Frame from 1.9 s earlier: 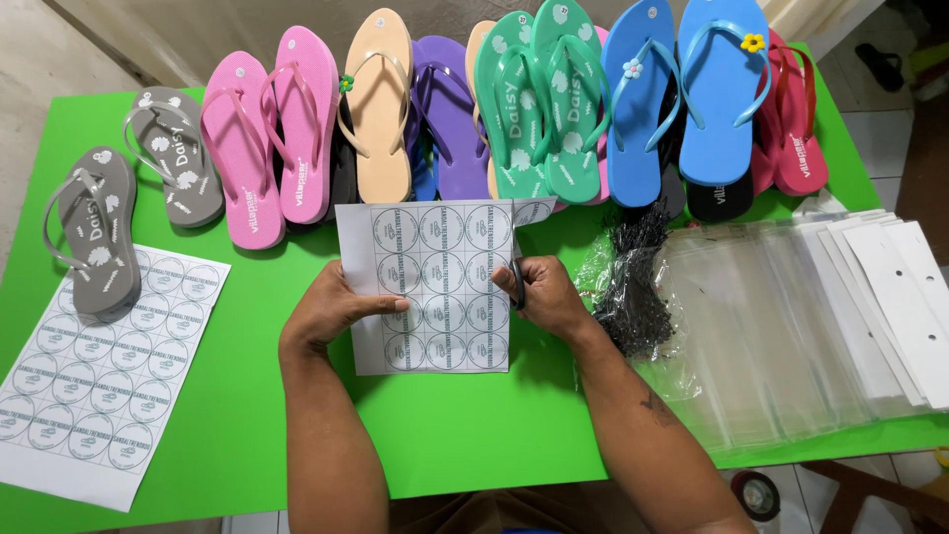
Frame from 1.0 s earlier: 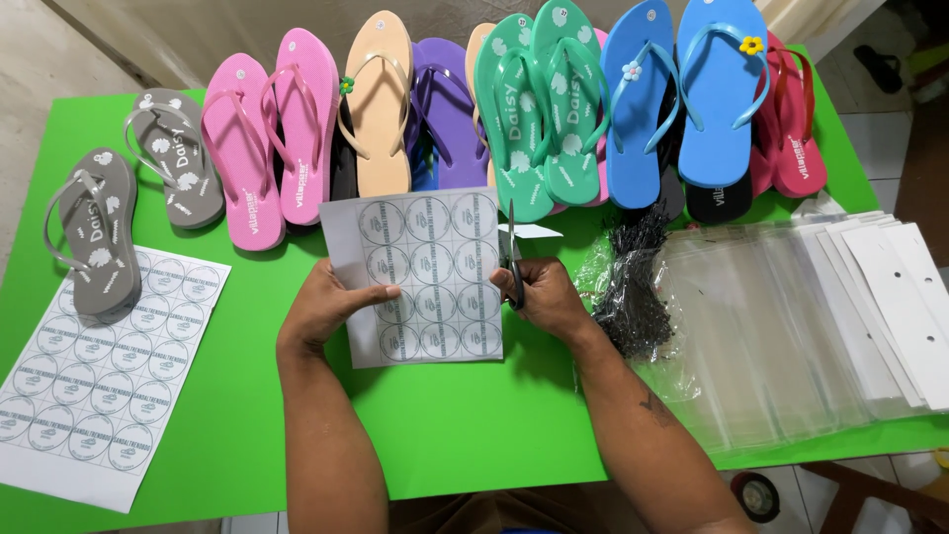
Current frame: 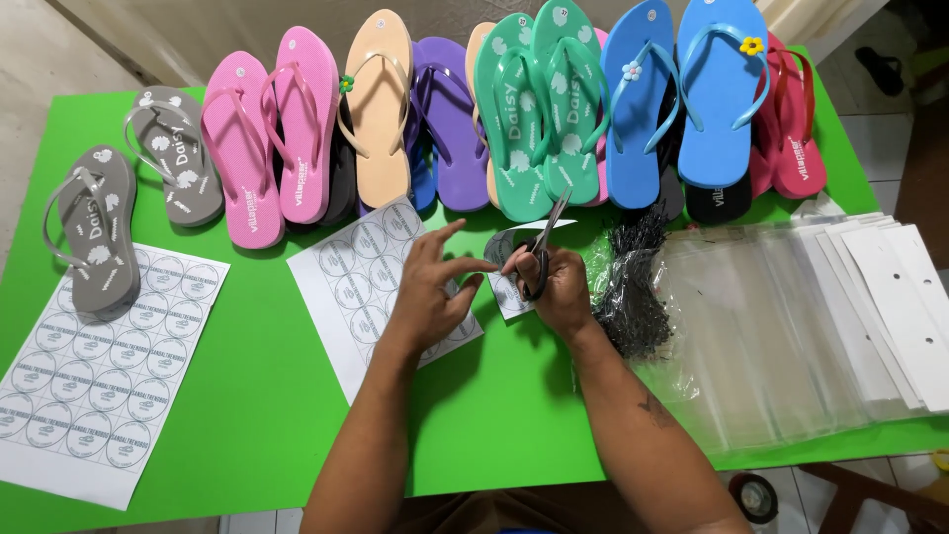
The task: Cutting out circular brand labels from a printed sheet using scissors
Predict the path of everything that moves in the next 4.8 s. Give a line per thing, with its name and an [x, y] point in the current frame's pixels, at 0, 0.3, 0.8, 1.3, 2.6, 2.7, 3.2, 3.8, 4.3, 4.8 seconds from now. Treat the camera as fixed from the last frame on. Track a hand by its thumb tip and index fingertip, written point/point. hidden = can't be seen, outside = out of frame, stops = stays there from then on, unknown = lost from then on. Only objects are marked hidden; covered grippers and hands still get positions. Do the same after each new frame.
black-handled scissors: [540, 252] [534, 255] [621, 241] [609, 238] [593, 241] [592, 241] [578, 244] [552, 243] stops
paper strip of round labels: [512, 267] [527, 273] [535, 306] [535, 306] [535, 326] [531, 325] [445, 227] [455, 244] [454, 262] [444, 259]
left hand: [477, 276]/[492, 271] [488, 268]/[496, 234] [501, 270]/[486, 241] [503, 274]/[484, 243] [519, 287]/[507, 274] [512, 291]/[507, 286] [408, 238]/[409, 241] [482, 254]/[477, 257] [461, 264]/[415, 217] [499, 265]/[487, 255]
right hand: [514, 251]/[504, 273] [515, 256]/[504, 273] [608, 217]/[589, 214] [600, 218]/[571, 217] [579, 217]/[550, 224] [580, 219]/[548, 225] [524, 231]/[545, 214] [512, 250]/[540, 224] stops

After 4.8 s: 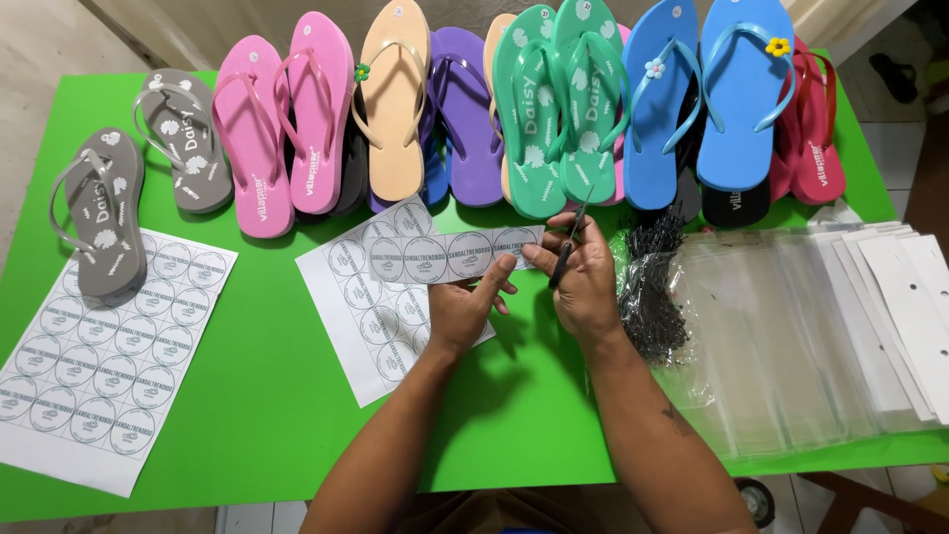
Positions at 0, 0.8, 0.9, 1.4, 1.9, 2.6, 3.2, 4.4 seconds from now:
black-handled scissors: [569, 240] [505, 282] stops
paper strip of round labels: [457, 255] [410, 242] stops
left hand: [512, 263]/[500, 252] [471, 245]/[473, 244] [473, 243]/[475, 244] [477, 244]/[478, 243] [475, 246]/[475, 240] stops
right hand: [525, 248]/[554, 221] [486, 292]/[493, 317] [485, 294]/[492, 320] [484, 289]/[493, 320] [484, 291]/[496, 323] [479, 290]/[493, 325] stops

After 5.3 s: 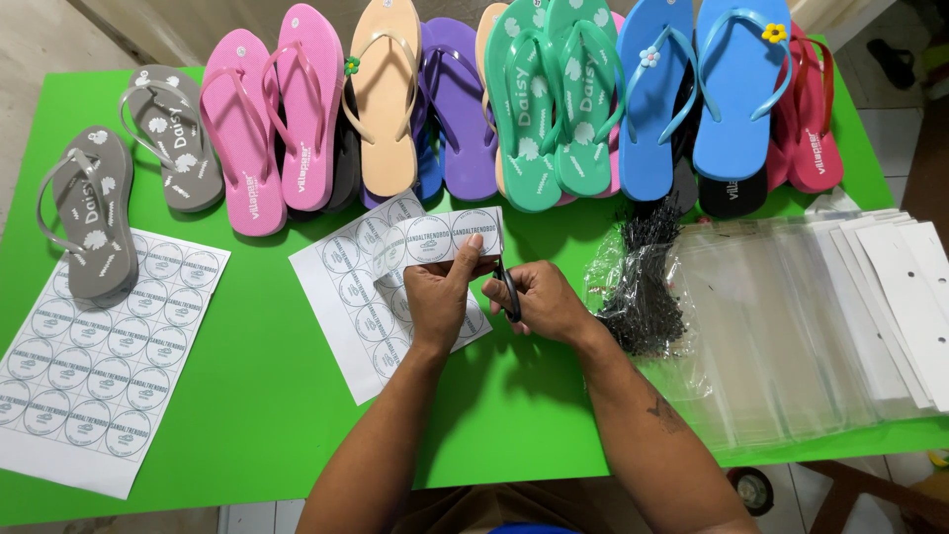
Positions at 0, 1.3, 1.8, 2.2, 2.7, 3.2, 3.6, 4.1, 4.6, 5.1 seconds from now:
black-handled scissors: [506, 271] [508, 270] [508, 270] [507, 270] [519, 255] [559, 241] [574, 235] [576, 234] [517, 257] [497, 281]
paper strip of round labels: [414, 242] [416, 241] [416, 242] [415, 241] [417, 239] [447, 232] [447, 232] [450, 231] [403, 219] [446, 231]
left hand: [479, 238]/[481, 243] [484, 238]/[484, 241] [483, 236]/[487, 243] [484, 237]/[488, 244] [483, 238]/[479, 234] [477, 232]/[476, 232] [477, 238]/[475, 238] [482, 239]/[482, 244] [435, 227]/[435, 225] [478, 242]/[471, 240]
right hand: [477, 282]/[493, 313] [479, 278]/[495, 309] [479, 276]/[495, 309] [478, 277]/[496, 309] [491, 260]/[498, 287] [510, 251]/[519, 253] [528, 237]/[536, 240] [527, 236]/[535, 238] [508, 262]/[495, 292] [472, 295]/[496, 328]

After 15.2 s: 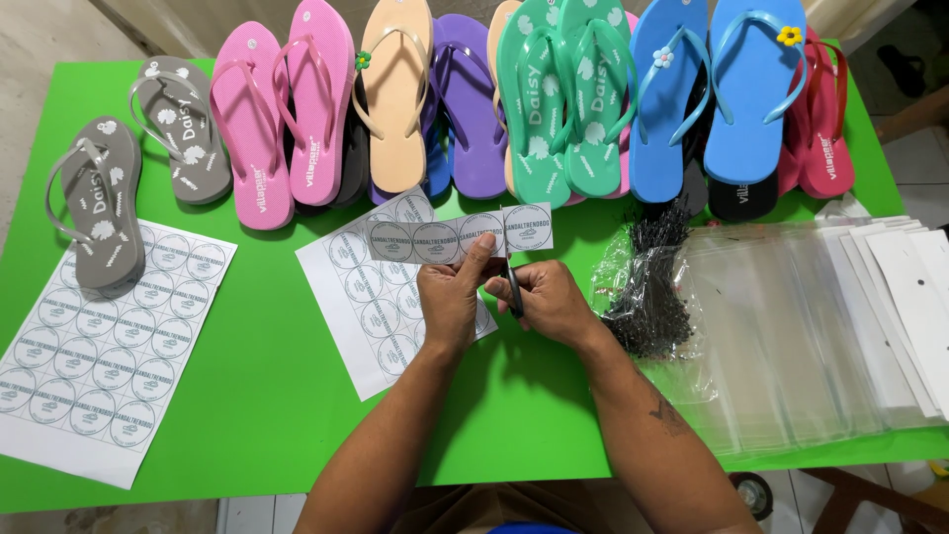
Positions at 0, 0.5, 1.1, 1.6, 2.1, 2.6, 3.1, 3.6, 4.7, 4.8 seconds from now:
black-handled scissors: [510, 270] [510, 264] [571, 245] [596, 236] [523, 262] [504, 285] stops
paper strip of round labels: [460, 237] [416, 243] [460, 237] [476, 227] [442, 213] [464, 226] [472, 227] stops
single square paper label: [528, 227] [530, 264] stops
left hand: [489, 244]/[482, 244] [472, 230]/[467, 235] [492, 231]/[491, 249] [488, 237]/[482, 238] [455, 225]/[453, 226] [478, 233]/[473, 233] stops
right hand: [485, 281]/[502, 313] [499, 263]/[498, 308] [516, 249]/[541, 233] [540, 229]/[567, 219] [512, 263]/[498, 287] [485, 292]/[493, 322] stops

